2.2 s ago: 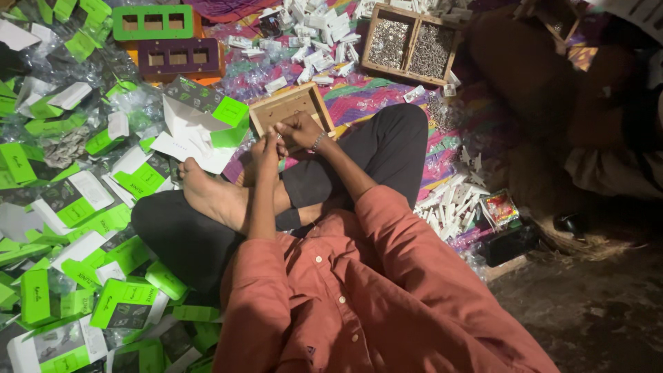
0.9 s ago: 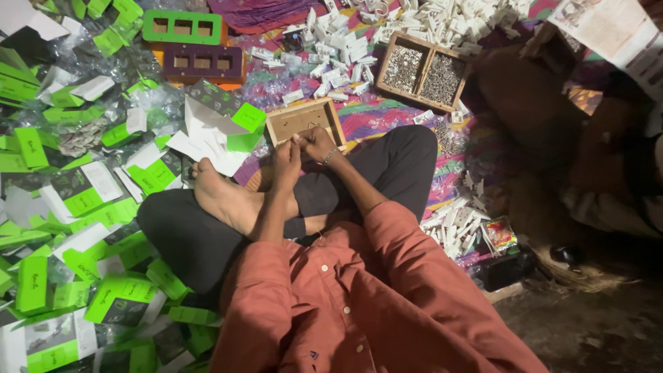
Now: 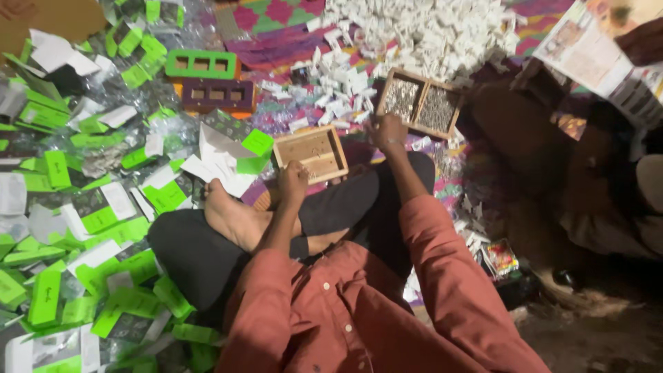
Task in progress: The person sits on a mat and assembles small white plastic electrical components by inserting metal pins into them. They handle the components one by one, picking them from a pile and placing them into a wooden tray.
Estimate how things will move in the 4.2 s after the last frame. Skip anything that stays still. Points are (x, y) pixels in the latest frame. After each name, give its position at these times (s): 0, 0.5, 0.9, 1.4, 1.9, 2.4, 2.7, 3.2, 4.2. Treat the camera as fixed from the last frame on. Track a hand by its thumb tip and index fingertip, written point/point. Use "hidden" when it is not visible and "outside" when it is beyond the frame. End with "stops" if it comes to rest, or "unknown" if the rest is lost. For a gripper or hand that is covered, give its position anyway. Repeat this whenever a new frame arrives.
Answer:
left hand: (309, 163)/(303, 164) (305, 162)/(296, 170) (300, 161)/(296, 164) (296, 165)/(296, 164) (292, 167)/(295, 157) (293, 163)/(291, 163) (287, 165)/(281, 152) (296, 160)/(294, 163) (295, 163)/(289, 167)
right hand: (361, 119)/(371, 119) (355, 133)/(362, 131) (355, 134)/(362, 133) (353, 135)/(361, 134) (350, 136)/(358, 134) (350, 138)/(360, 138) (351, 137)/(358, 136) (336, 144)/(338, 134) (299, 173)/(306, 170)

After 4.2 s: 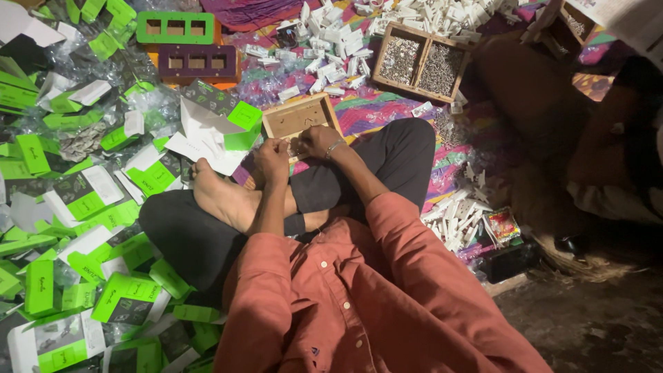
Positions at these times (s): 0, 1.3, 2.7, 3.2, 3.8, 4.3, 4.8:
small metal pins: (289, 148) hidden hidden hidden hidden (290, 133) (288, 134)
left hand: (287, 133)/(281, 138) (274, 134)/(269, 123) (247, 139)/(244, 134) (237, 139)/(250, 143) (266, 132)/(249, 128) (295, 129)/(291, 123) (293, 131)/(291, 127)
right hand: (293, 144)/(300, 140) (294, 145)/(297, 141) (278, 160)/(276, 153) (279, 154)/(272, 150) (281, 124)/(284, 120) (278, 118)/(285, 135) (279, 126)/(287, 134)

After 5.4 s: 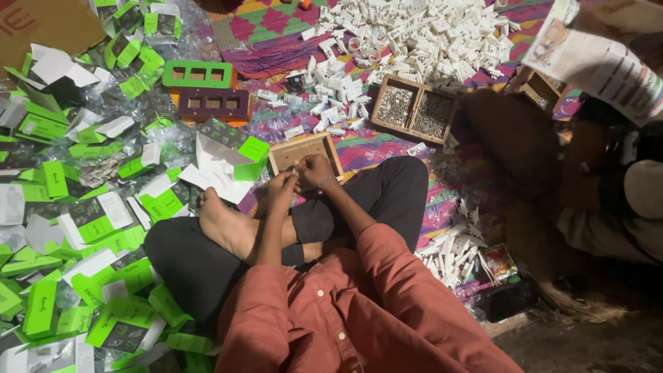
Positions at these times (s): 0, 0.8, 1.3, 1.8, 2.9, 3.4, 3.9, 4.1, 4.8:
left hand: (299, 169)/(302, 169) (293, 167)/(294, 165) (288, 167)/(288, 165) (287, 166)/(285, 170) (295, 173)/(294, 169) (296, 171)/(300, 173) (323, 193)/(321, 195) (331, 199)/(332, 203) (308, 165)/(298, 174)
right hand: (289, 158)/(295, 164) (285, 166)/(287, 160) (281, 169)/(287, 176) (280, 175)/(284, 176) (281, 171)/(282, 174) (283, 169)/(282, 166) (307, 148)/(311, 157) (339, 119)/(342, 124) (359, 117)/(365, 123)

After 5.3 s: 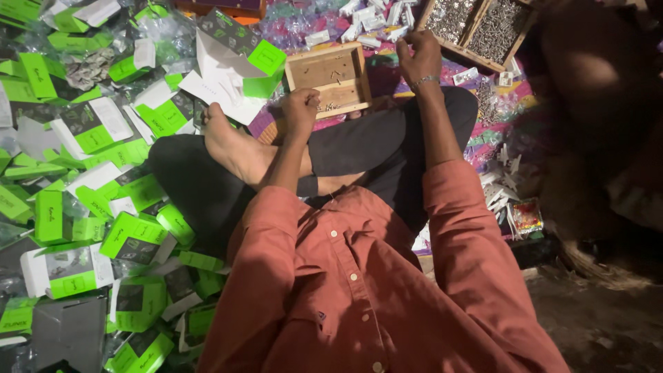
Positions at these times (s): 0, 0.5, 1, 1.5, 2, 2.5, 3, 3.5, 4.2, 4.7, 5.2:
left hand: (322, 88)/(322, 83) (315, 85)/(316, 83) (317, 85)/(315, 87) (312, 83)/(313, 74) (311, 77)/(305, 83) (269, 81)/(267, 81) (273, 84)/(269, 78) (305, 95)/(289, 67) (302, 93)/(291, 75) (334, 101)/(328, 80) (324, 100)/(321, 97)
right hand: (394, 30)/(401, 30) (390, 31)/(396, 34) (389, 31)/(394, 34) (387, 30)/(392, 33) (383, 35)/(390, 35) (308, 115)/(305, 109) (314, 90)/(314, 78) (316, 110)/(314, 101) (318, 106)/(317, 99) (312, 79)/(318, 77) (304, 84)/(313, 79)

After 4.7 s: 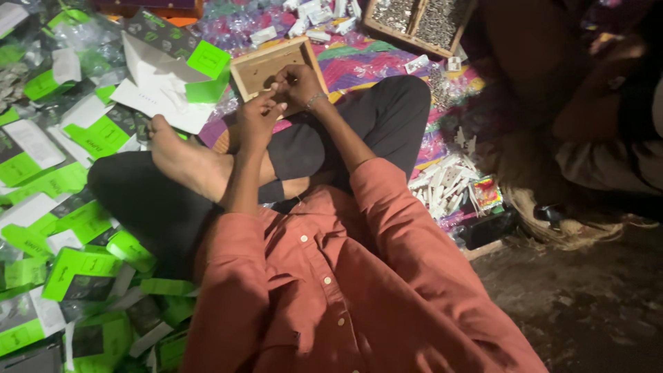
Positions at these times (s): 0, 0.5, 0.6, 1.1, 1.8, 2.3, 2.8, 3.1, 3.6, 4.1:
small metal pins: (275, 89) (268, 93) (266, 90) (268, 89) (271, 89) (269, 87) (265, 90) (262, 92) (259, 90) (266, 85)
left hand: (287, 99)/(278, 78) (278, 99)/(274, 95) (275, 96)/(272, 92) (268, 82)/(268, 85) (268, 80)/(270, 80) (269, 79)/(270, 81) (273, 88)/(272, 94) (260, 92)/(261, 93) (257, 88)/(261, 94) (265, 88)/(263, 82)
right hand: (261, 78)/(268, 75) (254, 84)/(262, 78) (253, 82)/(261, 82) (262, 82)/(276, 97) (265, 85)/(273, 95) (265, 85)/(270, 91) (269, 85)/(271, 93) (258, 89)/(265, 100) (259, 91)/(258, 89) (260, 89)/(259, 84)

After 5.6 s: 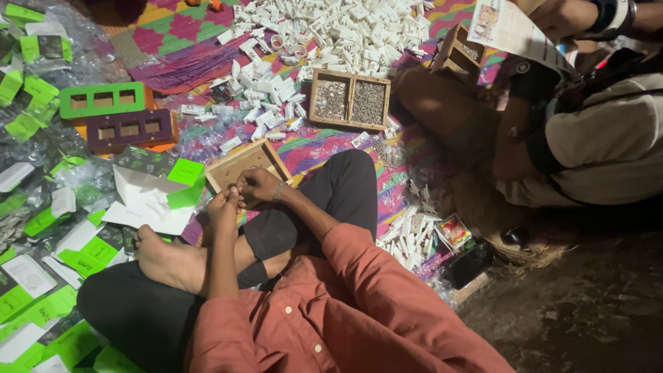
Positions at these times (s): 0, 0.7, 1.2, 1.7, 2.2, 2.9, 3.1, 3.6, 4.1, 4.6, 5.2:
small metal pins: (235, 188) (235, 189) (233, 191) (222, 209) (228, 206) (225, 211) (230, 202) (226, 205) hidden hidden hidden
left hand: (238, 185)/(242, 187) (235, 186)/(238, 188) (224, 183)/(231, 188) (200, 195)/(212, 199) (214, 196)/(216, 190) (210, 194)/(217, 200) (221, 187)/(222, 192) (209, 188)/(216, 190) (220, 178)/(222, 185) (234, 177)/(234, 172) (228, 185)/(232, 183)
right hand: (236, 188)/(236, 186) (236, 194)/(237, 192) (236, 183)/(238, 181) (230, 195)/(225, 188) (236, 199)/(243, 202) (242, 203)/(238, 203) (241, 201)/(241, 198) (239, 184)/(254, 184) (232, 181)/(238, 176) (228, 178)/(227, 181) (228, 188)/(235, 198)

